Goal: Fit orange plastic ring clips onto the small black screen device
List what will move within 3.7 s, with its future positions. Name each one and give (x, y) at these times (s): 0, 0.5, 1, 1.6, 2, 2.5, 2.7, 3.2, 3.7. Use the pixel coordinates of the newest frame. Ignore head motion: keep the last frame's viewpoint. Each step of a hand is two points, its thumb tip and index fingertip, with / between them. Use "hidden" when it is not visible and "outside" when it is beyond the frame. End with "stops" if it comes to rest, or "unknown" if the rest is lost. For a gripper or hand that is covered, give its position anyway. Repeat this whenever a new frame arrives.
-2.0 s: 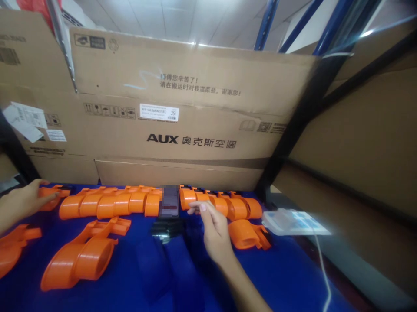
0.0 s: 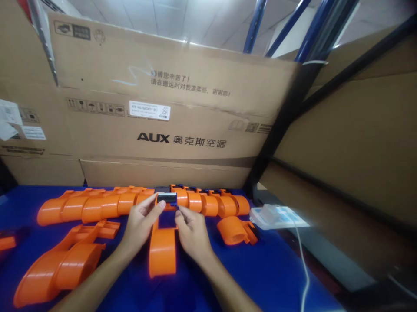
orange tape dispenser: (163, 241) hidden hidden (156, 250) (155, 254) (161, 252) (162, 255) (157, 260) (154, 259)
small blue plastic guard: (169, 205) hidden hidden (166, 209) (166, 211) (168, 211) (168, 211) (172, 215) (197, 215)
black roller: (167, 198) hidden hidden (159, 204) (158, 206) (158, 206) (158, 207) (158, 210) (156, 211)
right hand: (178, 210)/(172, 219) (162, 218)/(157, 209) (161, 213)/(156, 204) (169, 214)/(166, 198) (169, 215)/(166, 202) (174, 217)/(167, 200) (175, 217)/(168, 200) (176, 219)/(167, 205) (195, 215)/(194, 220)

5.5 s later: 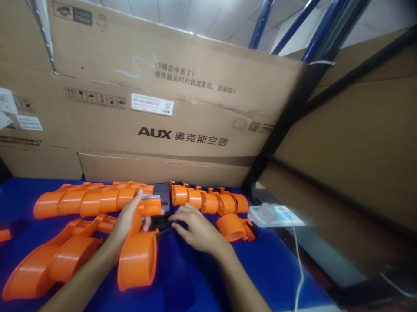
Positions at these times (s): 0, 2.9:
orange tape dispenser: (138, 248) (156, 212)
left hand: (144, 189)/(157, 200) (143, 197)/(151, 185)
right hand: (175, 224)/(168, 220) (158, 237)/(167, 199)

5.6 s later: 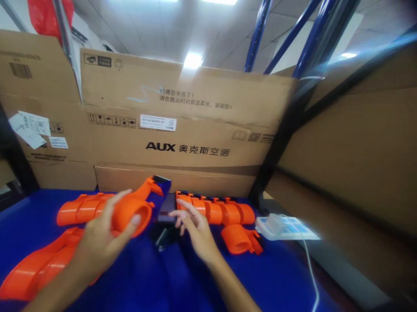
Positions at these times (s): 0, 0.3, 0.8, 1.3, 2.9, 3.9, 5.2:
orange tape dispenser: (134, 210) (180, 222) (178, 236) (172, 243) (150, 233) (165, 253) (165, 250)
small blue plastic guard: (163, 188) (192, 200) (178, 204) (178, 210) (157, 195) (173, 214) (174, 212)
black roller: (161, 180) (195, 191) (175, 196) (175, 202) (153, 189) (168, 208) (165, 207)
left hand: (145, 217)/(139, 191) (178, 225)/(172, 198) (176, 204)/(178, 199) (174, 205)/(176, 201) (149, 191)/(150, 197) (172, 211)/(171, 214) (170, 209)/(167, 213)
right hand: (183, 210)/(179, 201) (192, 203)/(187, 197) (185, 207)/(182, 202) (182, 215)/(175, 214) (169, 210)/(165, 208) (178, 217)/(173, 209) (180, 221)/(174, 206)

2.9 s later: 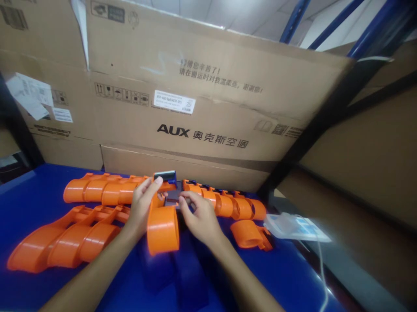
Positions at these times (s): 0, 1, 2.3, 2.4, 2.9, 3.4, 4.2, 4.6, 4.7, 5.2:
orange tape dispenser: (163, 223) (178, 244) (178, 241) (180, 244) (179, 249) (173, 246) (175, 248) (160, 231) (155, 226) (163, 232)
small blue plastic guard: (169, 183) (186, 204) (187, 202) (188, 203) (191, 206) (209, 210) hidden hidden hidden hidden
black roller: (166, 176) (180, 198) (177, 196) (179, 198) (180, 200) (177, 198) (180, 202) (194, 207) (189, 216) (183, 221)
left hand: (162, 178)/(162, 184) (185, 201)/(182, 203) (184, 199)/(178, 203) (184, 200)/(180, 204) (184, 201)/(183, 206) (181, 199)/(178, 206) (184, 202)/(183, 204) (167, 186)/(172, 193) (161, 181)/(168, 182) (171, 188)/(174, 195)
right hand: (181, 200)/(177, 197) (190, 207)/(185, 199) (192, 211)/(187, 196) (192, 212)/(189, 197) (194, 211)/(190, 206) (209, 213)/(208, 217) (193, 211)/(187, 199) (203, 210)/(199, 205) (201, 217)/(196, 212) (193, 225)/(187, 217)

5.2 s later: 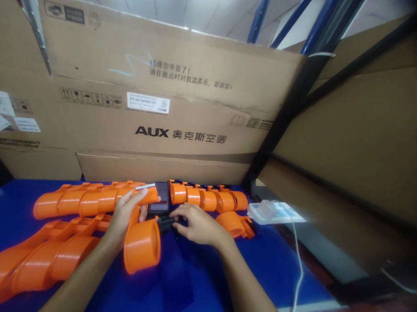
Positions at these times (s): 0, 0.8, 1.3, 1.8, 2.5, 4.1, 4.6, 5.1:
orange tape dispenser: (142, 236) (156, 254) (146, 247) (144, 239) (141, 230) (94, 255) (90, 256) (84, 257)
silver metal pin: (146, 186) (165, 200) (170, 197) (156, 224) hidden (152, 226) stops
left hand: (149, 190)/(154, 197) (168, 207)/(167, 205) (158, 197)/(160, 195) unknown
right hand: (177, 224)/(171, 217) (172, 202)/(171, 202) (178, 198)/(177, 198) (166, 218)/(163, 219) (164, 212)/(160, 204) (195, 191)/(191, 184) (181, 199)/(178, 179) (177, 202)/(173, 183)

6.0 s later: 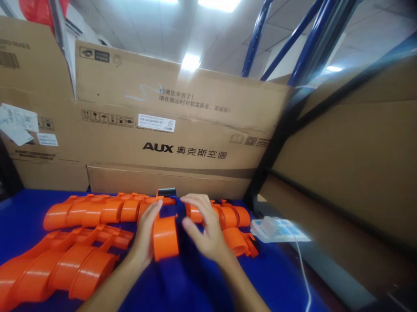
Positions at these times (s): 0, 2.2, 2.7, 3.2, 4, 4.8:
orange tape dispenser: (166, 231) hidden hidden (152, 241) (173, 255) (171, 252)
right hand: (182, 219)/(180, 200) (188, 219)/(182, 216) (154, 237)/(149, 218) (177, 215)/(177, 199) (183, 219)/(181, 202) (181, 221)/(177, 201)

